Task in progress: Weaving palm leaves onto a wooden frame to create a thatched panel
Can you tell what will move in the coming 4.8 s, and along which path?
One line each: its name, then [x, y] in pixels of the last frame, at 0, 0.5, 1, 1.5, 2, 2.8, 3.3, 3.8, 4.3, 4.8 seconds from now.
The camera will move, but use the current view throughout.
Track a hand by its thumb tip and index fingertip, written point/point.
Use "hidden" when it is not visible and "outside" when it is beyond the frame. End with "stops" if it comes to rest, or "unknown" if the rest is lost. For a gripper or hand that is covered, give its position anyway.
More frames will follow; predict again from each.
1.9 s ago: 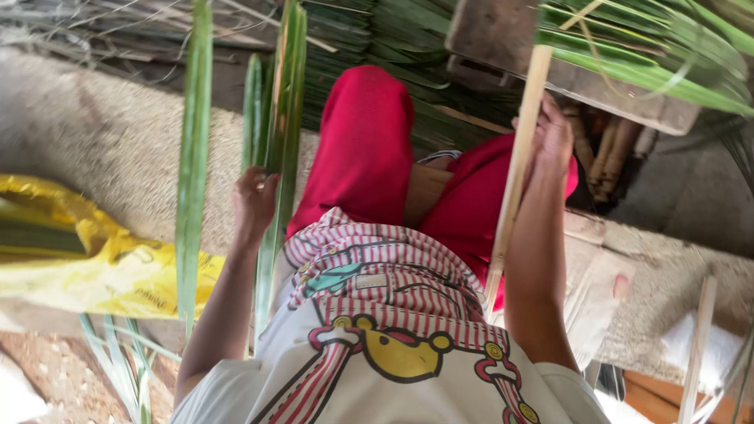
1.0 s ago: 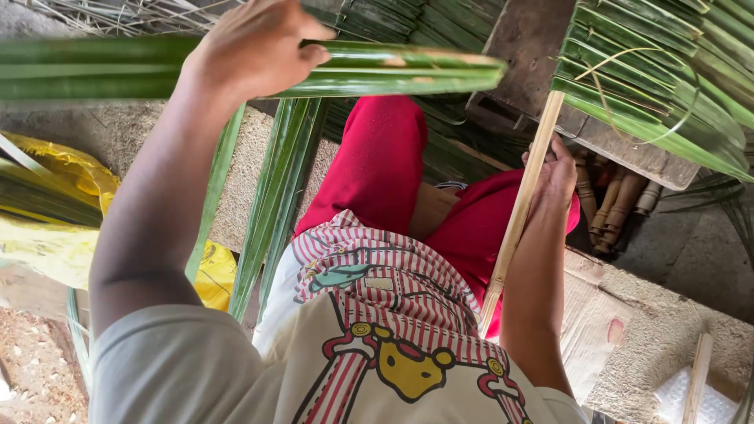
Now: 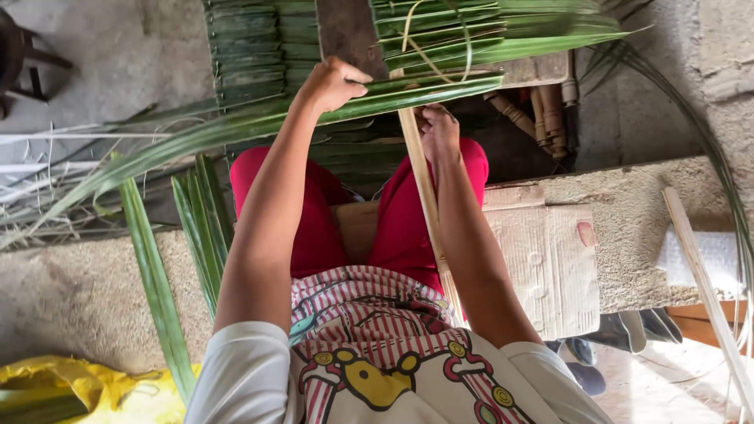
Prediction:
long green palm leaf: [269, 118] [279, 122] [290, 121] [293, 121] [339, 135] [505, 90] [480, 105] [483, 105] [488, 100] [483, 89]
thatched palm panel on wooden stick: [448, 35] [445, 33] [445, 33] [436, 39] [434, 43] [439, 36] [438, 30] [434, 32] [432, 36] [431, 39]
left hand: [364, 93]/[368, 82] [376, 92]/[383, 79] [380, 93]/[389, 80] [367, 88]/[364, 92] [416, 95]/[391, 113] [413, 86]/[394, 94] [406, 86]/[395, 90] [385, 108]/[404, 113] [380, 101]/[407, 117] [380, 100]/[399, 111]
right hand: [422, 113]/[428, 106] [430, 86]/[427, 97] [426, 73]/[421, 91] [419, 76]/[418, 92] [413, 85]/[417, 101] [456, 92]/[441, 119] [467, 86]/[470, 105] [468, 92]/[469, 108] [470, 80]/[470, 101] [472, 76]/[473, 95]

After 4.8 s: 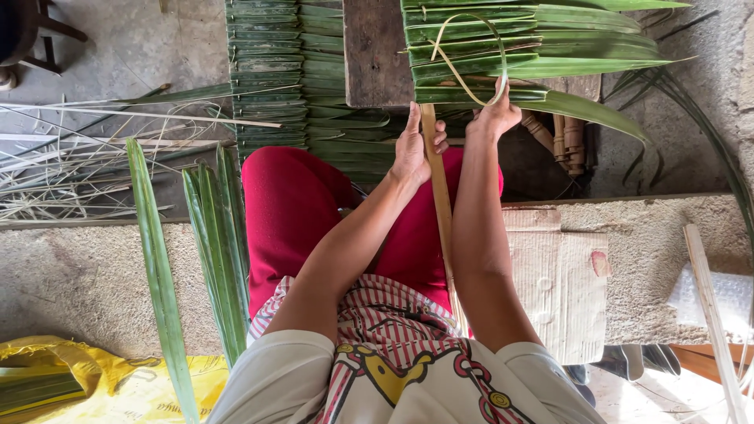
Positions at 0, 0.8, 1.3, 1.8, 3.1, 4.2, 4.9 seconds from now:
long green palm leaf: [518, 97] [516, 92] [521, 87] [527, 68] [529, 77] [534, 68] [528, 72]
thatched palm panel on wooden stick: [474, 41] [474, 41] [473, 39] [475, 38] [479, 35] [487, 26] [485, 26]
thin binding strip: [490, 24] [490, 24] [490, 24] [490, 24] [487, 29] outside [488, 15]
left hand: [413, 101]/[430, 113] [409, 97]/[434, 112] [421, 51]/[407, 75] [423, 68]/[423, 70] [427, 59]/[403, 39] [402, 45]/[409, 42] [398, 70]/[412, 72]
right hand: [508, 82]/[507, 101] [508, 66]/[500, 101] [505, 62]/[503, 105] [509, 55]/[509, 86] [442, 65]/[447, 65] [447, 48]/[454, 48] [450, 49]/[457, 55]

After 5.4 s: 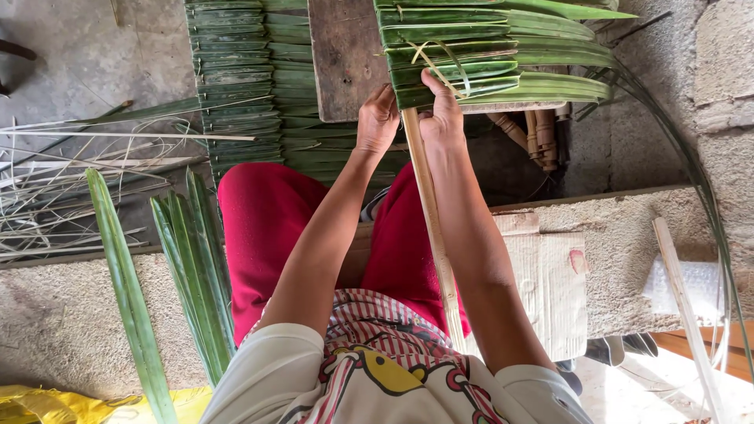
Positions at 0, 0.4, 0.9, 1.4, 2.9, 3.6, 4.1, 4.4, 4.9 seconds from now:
long green palm leaf: [504, 88] [505, 88] [502, 87] [505, 91] [497, 85] [505, 89] [505, 83] [503, 80] [496, 76]
thin binding strip: [448, 49] [454, 51] [446, 52] [436, 59] [433, 173] [508, 63] [440, 44] [445, 30] [451, 35]
left hand: [393, 95]/[401, 96] [403, 98]/[397, 108] [409, 103]/[409, 98] [411, 93]/[407, 89] [490, 259]/[489, 251] outside [422, 35]/[415, 34] [408, 70]/[429, 54] [439, 102]/[447, 109]

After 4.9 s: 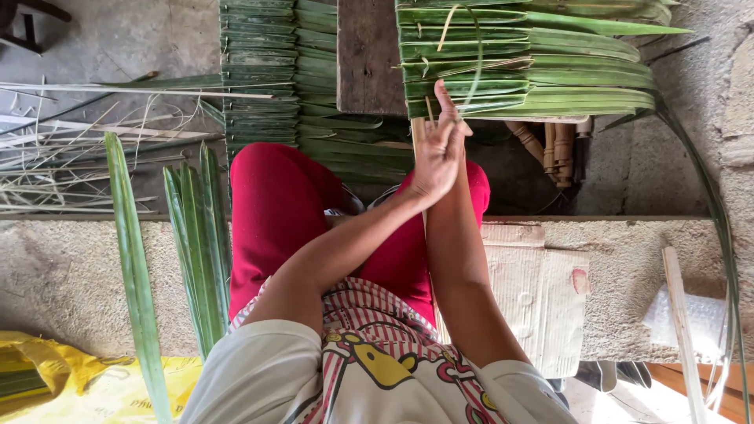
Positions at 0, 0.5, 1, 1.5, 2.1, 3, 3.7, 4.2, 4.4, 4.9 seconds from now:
long green palm leaf: [521, 102] [521, 106] [536, 107] [514, 117] [506, 111] [521, 93] [519, 99] [511, 101] [510, 97] [505, 92]
long green palm leaf: [218, 236] [218, 236] [218, 236] [218, 236] [218, 236] [218, 236] [218, 236] [218, 236] [218, 236] [216, 256]
thatched palm panel on wooden stick: [471, 57] [472, 59] [487, 53] [476, 49] [473, 37] [473, 3] [472, 45] [457, 32] [450, 29] [449, 21]
thin binding strip: [479, 59] [486, 59] outside stops
left hand: [458, 124]/[466, 131] [467, 141]/[473, 147] [389, 191]/[386, 163] [369, 180]/[374, 179] [369, 178]/[378, 178] [248, 192]/[249, 186] [119, 268]/[103, 267] [216, 249]/[205, 254] [231, 252]/[205, 255] [236, 256]/[213, 261]
right hand: [435, 77]/[444, 104] [426, 70]/[436, 96] [481, 93]/[465, 106] [441, 135]/[421, 137] [433, 135]/[418, 129] [446, 131]/[446, 118] [441, 131]/[437, 122] [437, 132]/[440, 121] stops

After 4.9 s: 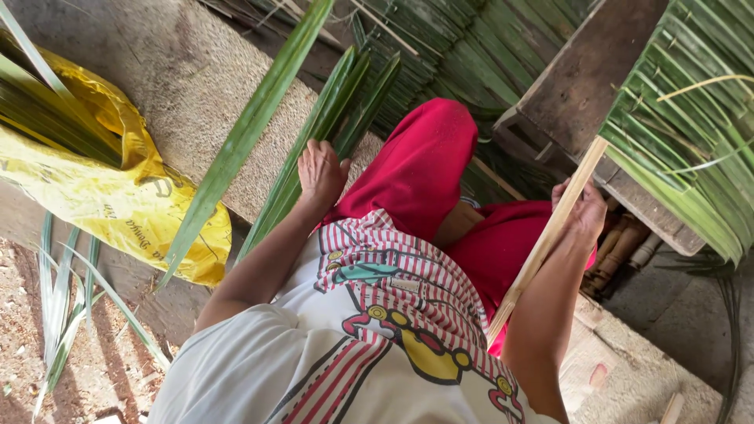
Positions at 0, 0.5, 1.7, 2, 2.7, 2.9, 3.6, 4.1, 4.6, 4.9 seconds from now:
long green palm leaf: [672, 191] [674, 198] [676, 196] [679, 194] [678, 203] [678, 202] [681, 203] hidden hidden hidden
long green palm leaf: [332, 153] [328, 159] [337, 109] [317, 76] [527, 111] [525, 110] [539, 115] [525, 125] [532, 130] [539, 133]
thatched palm panel on wooden stick: [674, 106] [688, 94] [689, 90] [691, 88] [693, 97] [692, 96] [691, 98] [647, 141] [647, 149] [650, 151]
left hand: [350, 166]/[329, 156] [348, 165]/[329, 157] [349, 122]/[336, 113] [420, 79]/[420, 71] [577, 159]/[589, 154] [580, 154]/[588, 151] [584, 148]/[580, 149] [560, 162]/[573, 147] [558, 149]/[568, 140] [549, 150]/[563, 138]
right hand: [584, 180]/[583, 174] [586, 183]/[586, 173] [590, 183]/[591, 177] [590, 182]/[589, 176] [570, 181]/[573, 177] [565, 187]/[571, 174] [602, 171]/[589, 167] [584, 166]/[575, 168] stops

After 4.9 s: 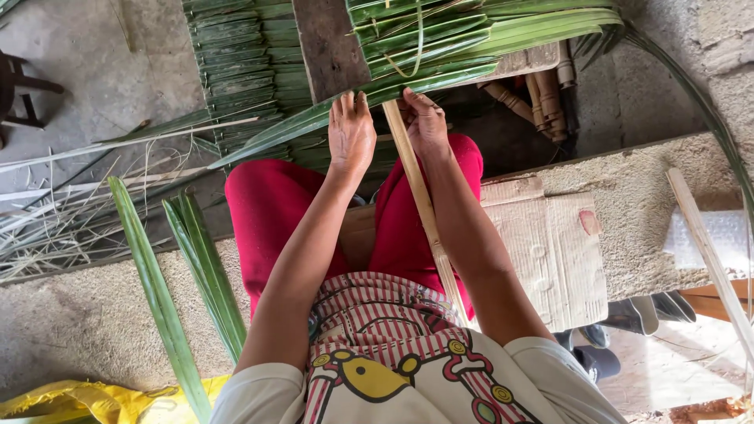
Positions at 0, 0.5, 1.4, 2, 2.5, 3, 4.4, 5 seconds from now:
long green palm leaf: [353, 100] [385, 90] [460, 90] [461, 76] [454, 96] [462, 84] [455, 52] [462, 59]
thatched palm panel on wooden stick: [426, 35] [428, 36] [422, 41] [420, 29] stops
left hand: [364, 110]/[360, 95] [379, 101]/[368, 108] [386, 89]/[378, 106] [388, 82]/[374, 97] [376, 84]/[378, 82] [367, 69]/[360, 86] [359, 73]/[345, 102] [365, 65]/[343, 90]
right hand: [404, 88]/[409, 102] [401, 88]/[408, 102] [396, 88]/[399, 100] [439, 64]/[434, 84] [437, 83]/[435, 97] [435, 69]/[429, 83] [413, 55]/[415, 69] [398, 57]/[391, 76]

